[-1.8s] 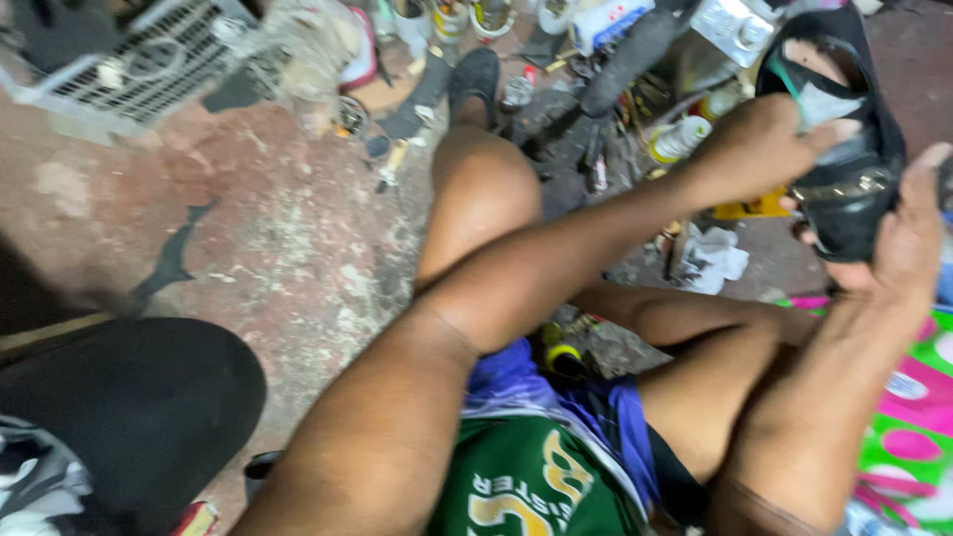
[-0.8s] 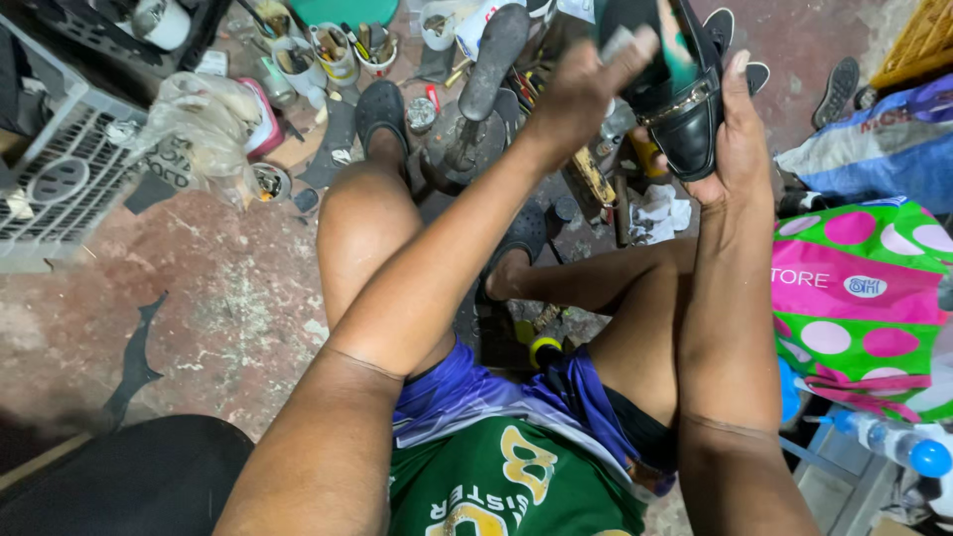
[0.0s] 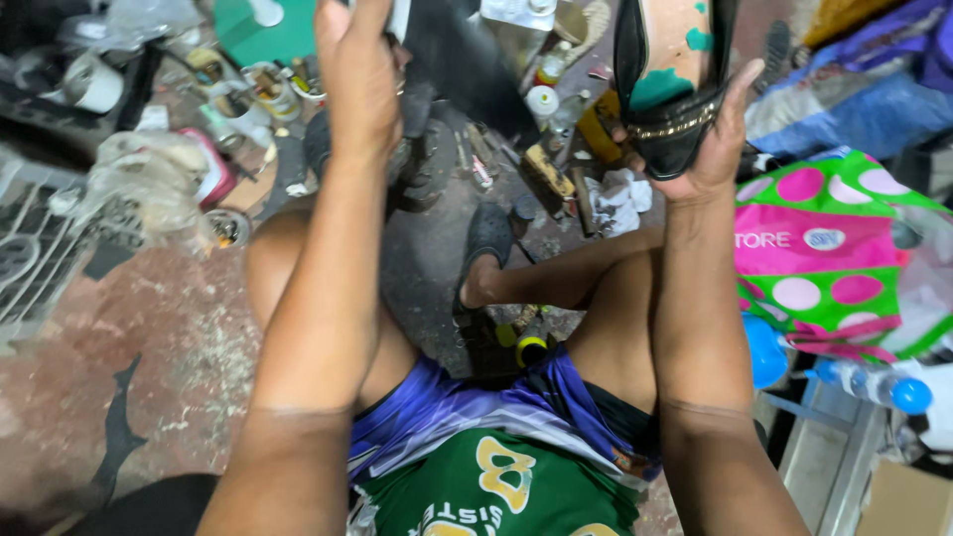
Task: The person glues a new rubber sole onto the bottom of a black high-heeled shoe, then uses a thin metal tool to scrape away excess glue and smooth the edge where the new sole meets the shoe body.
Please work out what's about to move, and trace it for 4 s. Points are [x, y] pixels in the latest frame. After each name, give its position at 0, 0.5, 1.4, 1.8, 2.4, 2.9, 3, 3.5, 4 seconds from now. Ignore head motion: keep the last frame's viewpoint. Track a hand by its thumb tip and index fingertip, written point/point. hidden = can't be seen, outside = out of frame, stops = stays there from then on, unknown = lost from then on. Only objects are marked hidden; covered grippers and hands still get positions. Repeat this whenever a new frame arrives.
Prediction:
black heeled loafer: [673, 77] [722, 94] [703, 103] [538, 306] [526, 206] [318, 80] [296, 93] [277, 109] [287, 117]
black insole with white label: [462, 67] [453, 133] [464, 229] [458, 226] [449, 222] [442, 218] stops
left hand: outside/[382, 6] [480, 85]/[481, 83] [421, 69]/[439, 92] [518, 189]/[543, 238] [502, 205]/[505, 179] [288, 72]/[300, 55] [253, 72]/[276, 62] [199, 93]/[225, 81] [210, 83]/[233, 69]
right hand: [759, 70]/[655, 80] [742, 114]/[628, 131] [819, 117]/[710, 85] [580, 355]/[569, 274] [716, 278]/[725, 251] [571, 293]/[550, 283] [560, 290]/[541, 286] [554, 232]/[553, 226] [519, 204]/[518, 201]

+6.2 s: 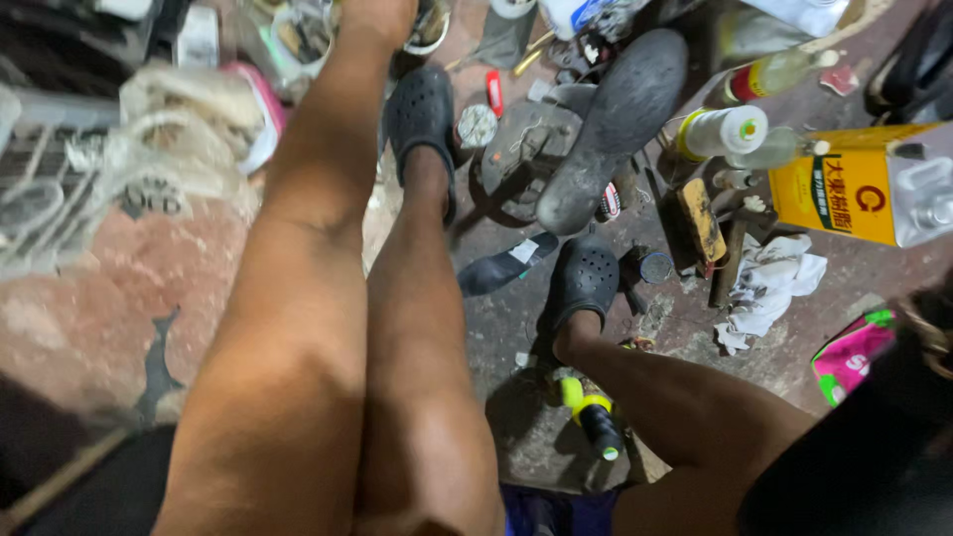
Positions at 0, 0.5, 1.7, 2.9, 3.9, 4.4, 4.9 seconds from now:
black heeled loafer: [871, 447] [897, 341] outside [637, 524] outside [818, 464] [728, 442]
right hand: [858, 460]/[848, 364] outside/[904, 428] outside outside outside outside outside

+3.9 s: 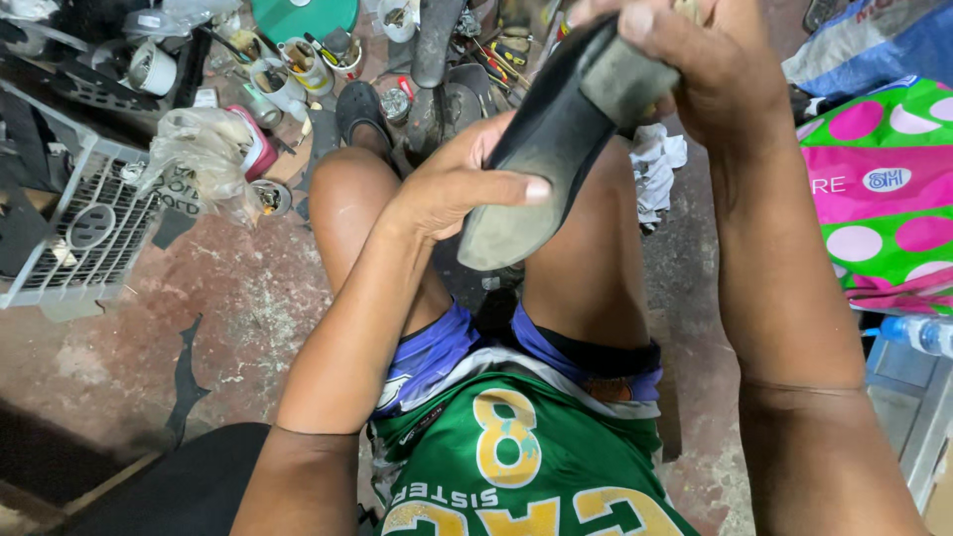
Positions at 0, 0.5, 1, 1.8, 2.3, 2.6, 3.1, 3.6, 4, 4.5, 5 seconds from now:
black heeled loafer: [558, 134] [525, 88] [496, 108] [448, 111] [452, 115] [453, 116] [469, 126] [473, 147] [464, 158] [462, 161] [457, 167]
thin metal tool with wooden handle: [688, 12] [621, 168] [637, 173] [582, 208] [563, 205] [572, 200] [584, 213] [578, 234] [578, 240] [572, 245] [571, 245]
left hand: [531, 190]/[565, 130] [496, 86]/[526, 72] [488, 116]/[506, 104] [415, 104]/[452, 95] [424, 110]/[458, 104] [425, 110]/[461, 103] [457, 129]/[473, 118] [463, 152]/[479, 140] [471, 176]/[475, 155] [471, 180]/[474, 159] [474, 193]/[473, 174]
right hand: [644, 20]/[629, 40] [570, 176]/[584, 155] [645, 176]/[625, 172] [569, 220]/[567, 179] [567, 196]/[547, 170] [559, 209]/[558, 171] [579, 207]/[571, 178] [576, 232]/[565, 197] [574, 239]/[570, 210] [567, 245]/[563, 213] [564, 247]/[560, 215]

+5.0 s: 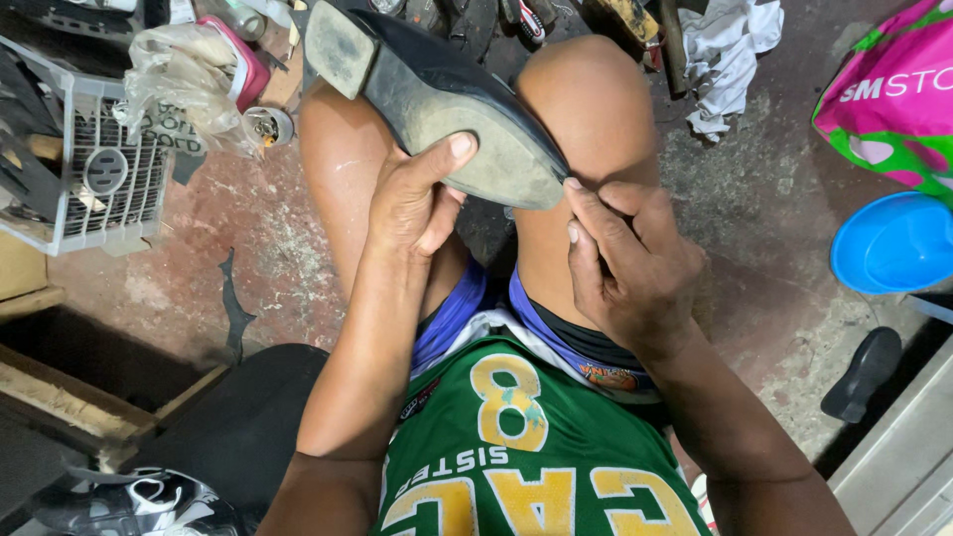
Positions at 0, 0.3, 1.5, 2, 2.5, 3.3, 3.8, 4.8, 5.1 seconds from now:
thin metal tool with wooden handle: [587, 223] [587, 225] [584, 215] [583, 208] [579, 204] [573, 198] [569, 194] [558, 178] [556, 179]
left hand: [466, 145]/[466, 111] [464, 145]/[464, 108] [473, 156]/[474, 122] [475, 156]/[474, 122] stops
right hand: [579, 223]/[574, 186] [579, 219]/[573, 187] [586, 207]/[571, 181] [582, 202]/[570, 176] [585, 205]/[567, 173] [577, 193]/[561, 162] [572, 192]/[555, 159] [563, 180]/[539, 147] [562, 179]/[538, 145]

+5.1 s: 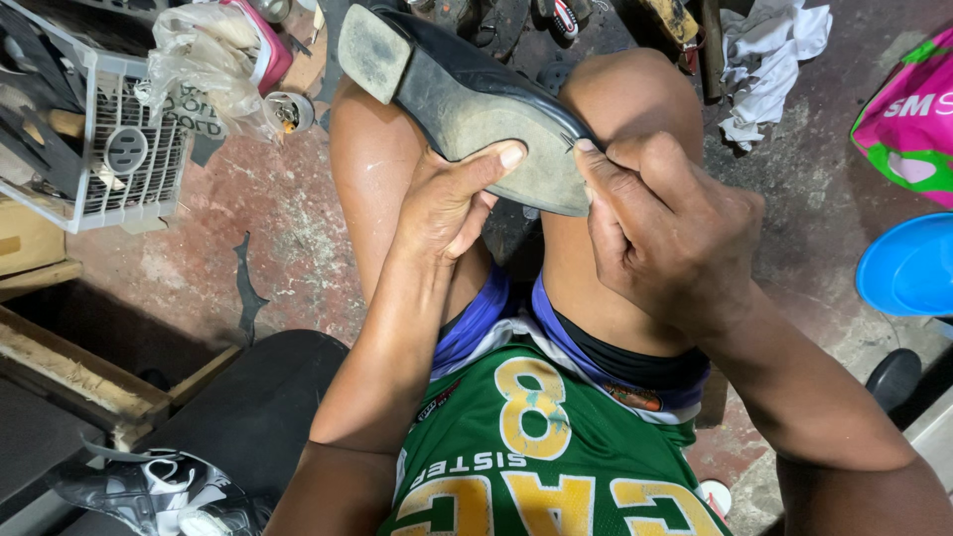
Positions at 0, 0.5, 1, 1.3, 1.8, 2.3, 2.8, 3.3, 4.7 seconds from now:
black heeled loafer: [471, 113] [468, 104] [499, 122] [499, 124] [498, 121] [495, 122] [494, 124] [493, 126] [498, 149]
thin metal tool with wooden handle: [596, 182] [622, 208] [628, 260] [619, 256] [620, 247] [616, 241] [612, 236] [608, 233] [609, 266]
left hand: [514, 156]/[513, 122] [515, 165]/[517, 122] [533, 202]/[533, 138] [538, 203]/[538, 146] [536, 203]/[538, 147] [530, 202]/[537, 147] [533, 204]/[538, 147] [536, 205]/[538, 144] [547, 236]/[554, 178]
right hand: [601, 182]/[579, 146] [609, 191]/[594, 160] [617, 251]/[612, 221] [620, 244]/[614, 222] [619, 237]/[612, 213] [615, 226]/[608, 204] [616, 225]/[605, 203] [611, 215]/[595, 189] [605, 258]/[598, 234]

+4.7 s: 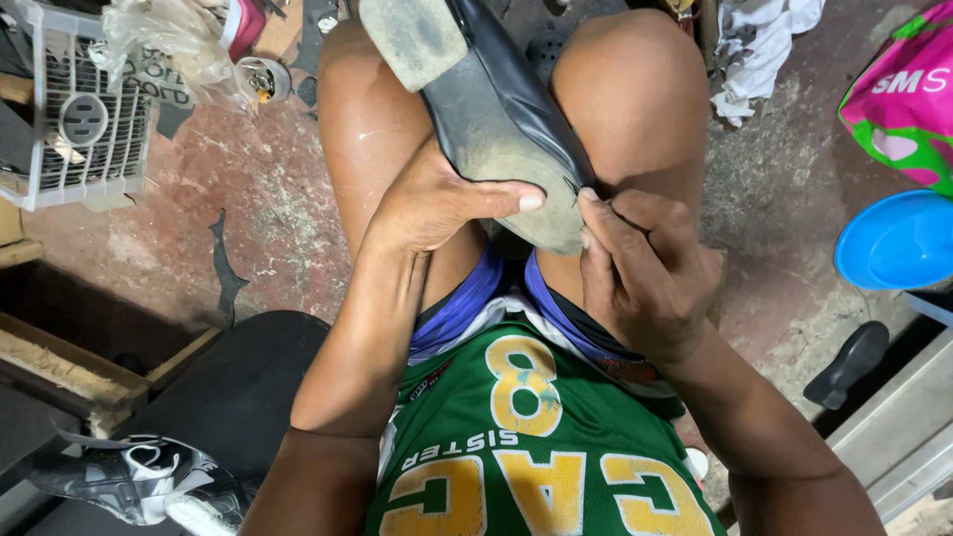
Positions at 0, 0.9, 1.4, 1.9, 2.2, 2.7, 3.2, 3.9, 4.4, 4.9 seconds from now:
thin metal tool with wooden handle: [596, 232] [591, 226] [584, 221] [592, 239] [585, 235] [576, 226] [576, 221] [577, 219] [574, 214] [571, 185]
left hand: [533, 204]/[541, 144] [537, 204]/[539, 147] [535, 206]/[542, 147] [527, 207]/[527, 140] [529, 209]/[527, 143] [533, 208]/[523, 137] [536, 210]/[525, 142] [542, 213]/[530, 152] [541, 214]/[533, 151] [540, 204]/[540, 144]
right hand: [591, 225]/[586, 198] [594, 211]/[581, 183] [586, 209]/[570, 181] [580, 224]/[569, 201] [576, 221]/[564, 198] [573, 215]/[561, 187] [571, 214]/[560, 183] [566, 214]/[557, 175] [564, 210]/[555, 173] [587, 192]/[565, 169]

